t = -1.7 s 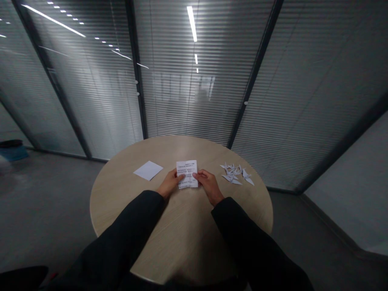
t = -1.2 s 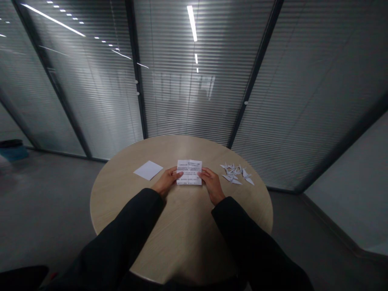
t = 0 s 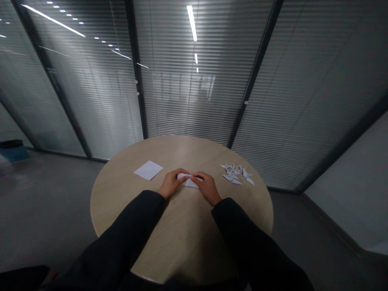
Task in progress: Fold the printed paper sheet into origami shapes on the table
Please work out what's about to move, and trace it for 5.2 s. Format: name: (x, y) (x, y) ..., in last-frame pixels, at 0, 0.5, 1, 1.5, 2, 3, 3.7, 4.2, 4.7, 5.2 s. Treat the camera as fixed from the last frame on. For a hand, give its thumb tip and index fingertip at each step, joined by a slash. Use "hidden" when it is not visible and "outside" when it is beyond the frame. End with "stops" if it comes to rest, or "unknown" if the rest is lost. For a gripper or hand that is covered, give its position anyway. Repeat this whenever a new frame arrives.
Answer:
printed paper sheet: (189, 180) (187, 177) (187, 175) (192, 167) (183, 174) (191, 180) (188, 180) (189, 179) (184, 178) (182, 180)
left hand: (188, 177)/(189, 175) (182, 170)/(183, 172) (178, 167)/(178, 169) (172, 163)/(171, 162) (189, 174)/(188, 164) (190, 182)/(193, 179) (188, 173)/(188, 177) (187, 171)/(189, 175) (182, 170)/(184, 174) (181, 163)/(181, 174)
right hand: (191, 176)/(191, 178) (194, 174)/(192, 175) (197, 172)/(195, 174) (202, 170)/(201, 170) (192, 175)/(188, 180) (200, 172)/(197, 170) (194, 174)/(194, 171) (196, 172)/(196, 170) (194, 176)/(187, 173) (190, 182)/(183, 179)

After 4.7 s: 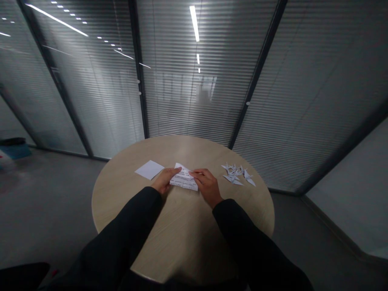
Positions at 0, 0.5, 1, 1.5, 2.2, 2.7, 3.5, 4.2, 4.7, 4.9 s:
printed paper sheet: (184, 178) (183, 180) (180, 179) (183, 181) (184, 183) (182, 184) (182, 186) stops
right hand: (195, 176)/(188, 173) (191, 182)/(183, 179) (189, 186)/(181, 180) (187, 178)/(188, 182) (186, 181)/(188, 182) (185, 183)/(186, 183) (185, 184)/(186, 185) stops

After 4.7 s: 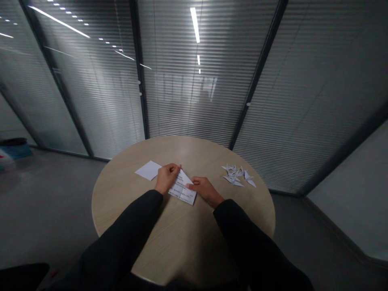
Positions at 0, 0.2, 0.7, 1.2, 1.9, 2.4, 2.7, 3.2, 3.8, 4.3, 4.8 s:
left hand: (181, 166)/(181, 172) (181, 167)/(179, 174) (190, 178)/(184, 179) (190, 177)/(183, 179) (188, 178)/(184, 179) (189, 180)/(185, 179) (188, 177)/(185, 179) (184, 170)/(181, 180) (189, 177)/(184, 180) (183, 171)/(179, 174) (181, 168)/(178, 176)
right hand: (185, 186)/(187, 187) (185, 186)/(186, 188) (186, 185)/(188, 187) (186, 185)/(187, 187) (188, 182)/(189, 187) (187, 184)/(187, 187) (187, 184)/(187, 186) (187, 184)/(187, 187) (187, 184)/(187, 188) (188, 182)/(188, 186) (193, 180)/(193, 185)

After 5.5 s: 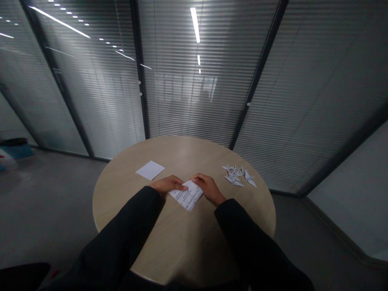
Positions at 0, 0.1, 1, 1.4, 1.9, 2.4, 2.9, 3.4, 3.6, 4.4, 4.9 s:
printed paper sheet: (187, 195) (189, 195) (184, 175) (185, 176) (190, 179) (191, 177) (192, 177) (195, 177) (196, 177) (201, 172) (202, 172)
left hand: (188, 191)/(187, 194) (190, 192)/(188, 194) (186, 177)/(187, 176) (187, 178)/(187, 180) (193, 177)/(196, 181) (195, 184)/(196, 180) (197, 183)/(196, 181) (198, 192)/(198, 193) (198, 194)/(199, 193) (196, 189)/(193, 191) (196, 189)/(194, 191)
right hand: (192, 180)/(190, 183) (193, 179)/(189, 178) (189, 183)/(187, 181) (190, 184)/(190, 185) (194, 178)/(198, 173) (196, 176)/(199, 167) (196, 175)/(200, 167) (199, 174)/(201, 165) (200, 174)/(202, 164) (206, 170)/(209, 161) (206, 169)/(210, 161)

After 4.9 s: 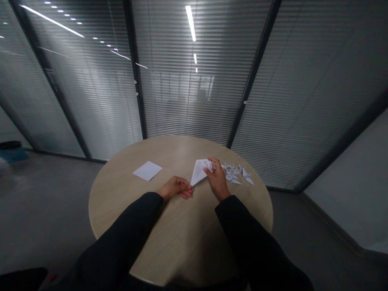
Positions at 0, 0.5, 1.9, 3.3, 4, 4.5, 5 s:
printed paper sheet: (200, 171) (199, 171) (196, 171) (188, 169) (192, 168) (188, 167) (194, 165)
left hand: (195, 188)/(193, 190) (198, 186)/(194, 186) (199, 188)/(198, 187) (195, 178)/(194, 180) (199, 178)/(197, 181) (195, 177)/(194, 178) (198, 179)/(197, 182)
right hand: (205, 168)/(208, 159) (204, 168)/(207, 159) (200, 169)/(204, 158) (190, 176)/(190, 178) (198, 169)/(199, 170) (192, 172)/(191, 175) (197, 169)/(198, 173)

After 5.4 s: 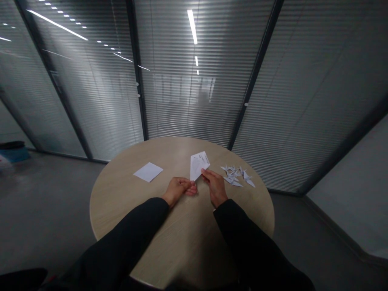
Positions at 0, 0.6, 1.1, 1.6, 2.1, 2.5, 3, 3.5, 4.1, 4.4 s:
printed paper sheet: (198, 165) (198, 167) (198, 170) (190, 174) (191, 176) (193, 176) (190, 176) (190, 172) (191, 174) (191, 176)
left hand: (198, 182)/(196, 186) (197, 183)/(194, 187) (196, 179)/(194, 178) (190, 178)/(186, 166) (188, 175)/(187, 168) (185, 173)/(184, 166) (182, 174)/(186, 167) (181, 171)/(178, 161) (181, 170)/(179, 168) (183, 176)/(183, 171)
right hand: (201, 169)/(201, 172) (204, 168)/(204, 169) (205, 169)/(204, 171) (196, 172)/(194, 174) (197, 172)/(195, 173) (200, 173)/(200, 161) (192, 178)/(195, 174) (200, 173)/(204, 165) (203, 170)/(208, 165) (201, 170)/(206, 163)

